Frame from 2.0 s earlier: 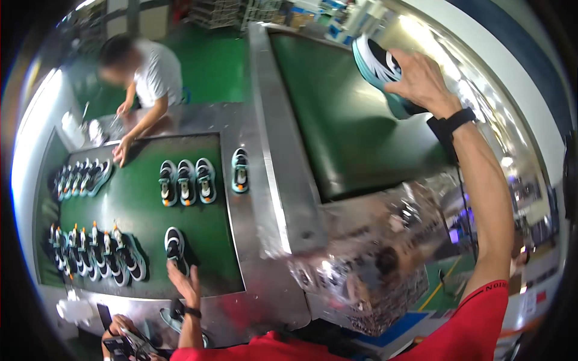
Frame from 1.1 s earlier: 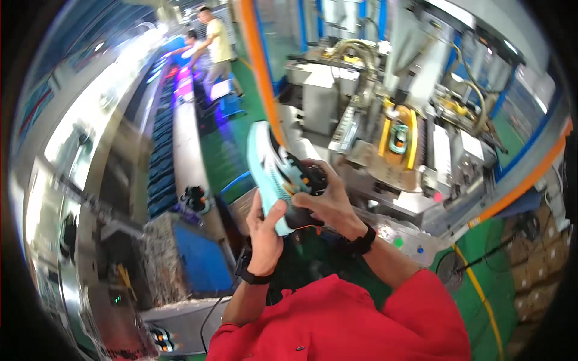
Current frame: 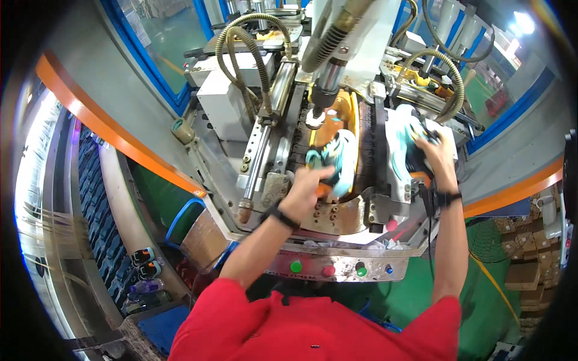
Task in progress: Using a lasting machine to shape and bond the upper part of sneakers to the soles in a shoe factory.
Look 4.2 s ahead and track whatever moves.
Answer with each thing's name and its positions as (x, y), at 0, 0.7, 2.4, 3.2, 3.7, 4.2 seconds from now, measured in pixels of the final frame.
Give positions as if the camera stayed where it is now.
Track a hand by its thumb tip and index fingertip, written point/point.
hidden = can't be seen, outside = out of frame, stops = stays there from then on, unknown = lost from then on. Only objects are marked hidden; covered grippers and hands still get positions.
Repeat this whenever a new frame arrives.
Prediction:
black and teal sneaker: (409, 144) (326, 137) hidden hidden hidden hidden
black and teal sneaker: (335, 164) (213, 302) outside outside stops
left hand: (332, 170)/(332, 167) (221, 322)/(215, 315) outside outside outside (211, 322)/(207, 299)
right hand: (418, 142)/(427, 136) (314, 154)/(317, 142) unknown

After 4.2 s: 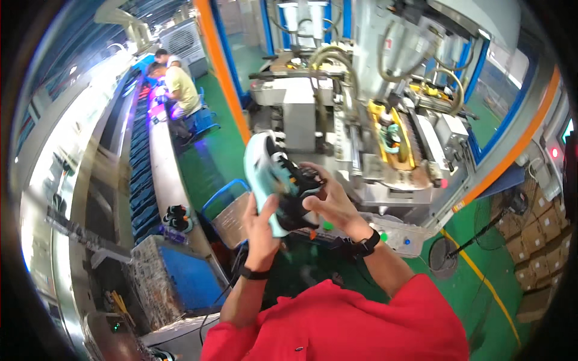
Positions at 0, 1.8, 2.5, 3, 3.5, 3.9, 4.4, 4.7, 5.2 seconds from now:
black and teal sneaker: (282, 185) (367, 130) (367, 130) (367, 130) hidden hidden hidden hidden hidden
black and teal sneaker: (391, 137) (277, 197) (289, 226) (276, 275) outside outside outside outside outside
black and teal sneaker: hidden hidden hidden hidden (60, 306) (60, 306) (62, 310) (66, 314) (87, 288)
left hand: (273, 198)/(274, 184) (262, 226)/(261, 225) (274, 248)/(275, 246) (286, 287)/(282, 283) (247, 360)/(249, 360) outside outside outside (145, 347)/(149, 317)
right hand: (302, 195)/(305, 166) (342, 160)/(341, 155) (315, 224)/(316, 219) (321, 219)/(319, 212) (170, 207)/(157, 201) unknown

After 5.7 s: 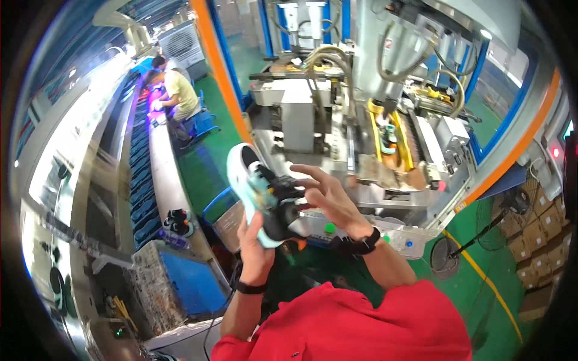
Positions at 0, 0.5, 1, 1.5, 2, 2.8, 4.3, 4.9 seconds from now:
black and teal sneaker: (264, 196) (424, 168) (438, 137) (375, 139) (372, 135) (372, 135) hidden hidden
black and teal sneaker: (388, 138) (388, 138) (379, 132) (297, 167) (286, 205) (277, 251) outside hidden
black and teal sneaker: hidden hidden hidden hidden hidden hidden (67, 322) (96, 349)
left hand: (257, 212)/(263, 195) (381, 138)/(365, 133) (377, 137)/(376, 139) (287, 194)/(284, 191) (269, 227)/(272, 225) (277, 270)/(278, 266) outside (156, 349)/(157, 324)
right hand: (302, 191)/(293, 170) (432, 172)/(437, 161) (444, 136)/(448, 133) (372, 130)/(378, 126) (333, 205)/(331, 202) (321, 217)/(321, 216) (66, 314)/(61, 306) (103, 307)/(70, 311)

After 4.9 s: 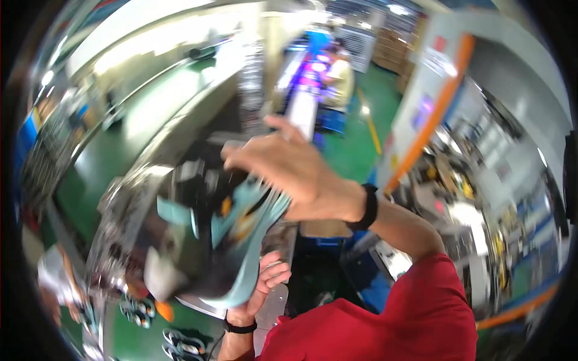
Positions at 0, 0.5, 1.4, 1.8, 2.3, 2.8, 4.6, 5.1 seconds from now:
black and teal sneaker: (221, 235) (453, 236) (490, 293) (471, 246) (470, 235) (470, 239) hidden hidden
black and teal sneaker: hidden (500, 263) (464, 239) (479, 232) (437, 230) (446, 246) (252, 342) (150, 309)
left hand: (231, 270)/(260, 249) (427, 243)/(425, 228) (453, 247)/(450, 239) (447, 251)/(443, 248) (391, 246)/(386, 242) (402, 259)/(398, 256) (249, 333)/(244, 333) (161, 302)/(162, 305)
right hand: (264, 194)/(227, 152) (448, 260)/(450, 235) (489, 305)/(494, 305) (473, 243)/(476, 247) (460, 242)/(468, 236) (385, 274)/(387, 270) (465, 165)/(462, 158) (132, 91)/(101, 99)

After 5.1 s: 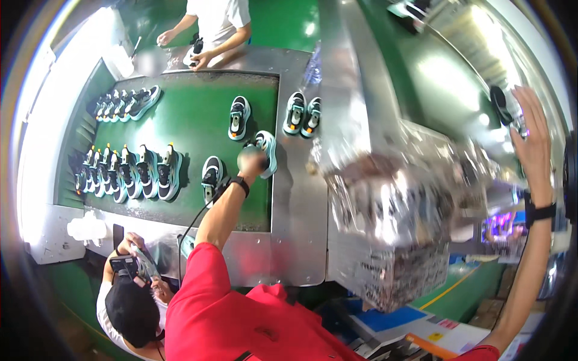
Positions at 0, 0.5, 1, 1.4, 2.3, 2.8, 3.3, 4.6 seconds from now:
black and teal sneaker: (263, 153) (254, 112) stops
black and teal sneaker: (411, 13) (441, 31) (475, 57) (524, 321) outside outside outside outside
left hand: (265, 155)/(261, 155) (263, 126)/(249, 118) (291, 224)/(292, 223) (429, 316)/(448, 270) outside outside outside outside
right hand: (525, 130)/(520, 95) (440, 28)/(423, 6) (483, 73)/(485, 49) (496, 329)/(534, 307) outside outside outside (340, 358)/(343, 357)

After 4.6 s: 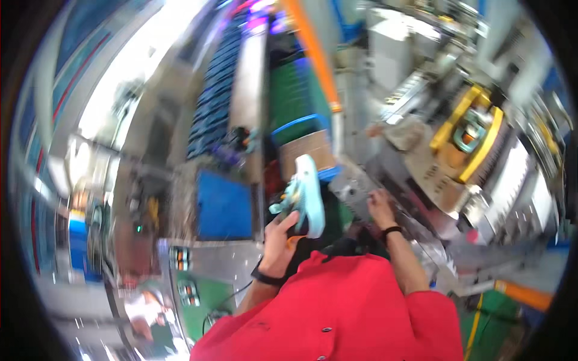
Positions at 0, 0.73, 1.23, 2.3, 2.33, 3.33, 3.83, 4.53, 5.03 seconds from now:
black and teal sneaker: (302, 199) (235, 288) (193, 284) (127, 289) (127, 289) hidden hidden hidden hidden
black and teal sneaker: hidden hidden hidden hidden hidden (484, 159) (472, 130) (412, 127) (309, 157)
black and teal sneaker: hidden (100, 229) (100, 229) (93, 240) (90, 238) (432, 203) (504, 264) (474, 138) (468, 125)
left hand: (292, 217)/(295, 211) (245, 285)/(248, 285) (198, 280)/(202, 282) (184, 268)/(183, 260) (176, 268)/(175, 258) (406, 192)/(415, 178) (472, 149)/(460, 124) (381, 162)/(387, 151) (286, 182)/(288, 180)
right hand: (367, 201)/(368, 196) (282, 162)/(278, 156) (96, 213)/(90, 209) (93, 241)/(78, 231) (90, 241)/(74, 228) (434, 220)/(458, 194) (499, 280)/(514, 276) (477, 128)/(488, 130) (444, 140)/(452, 133)

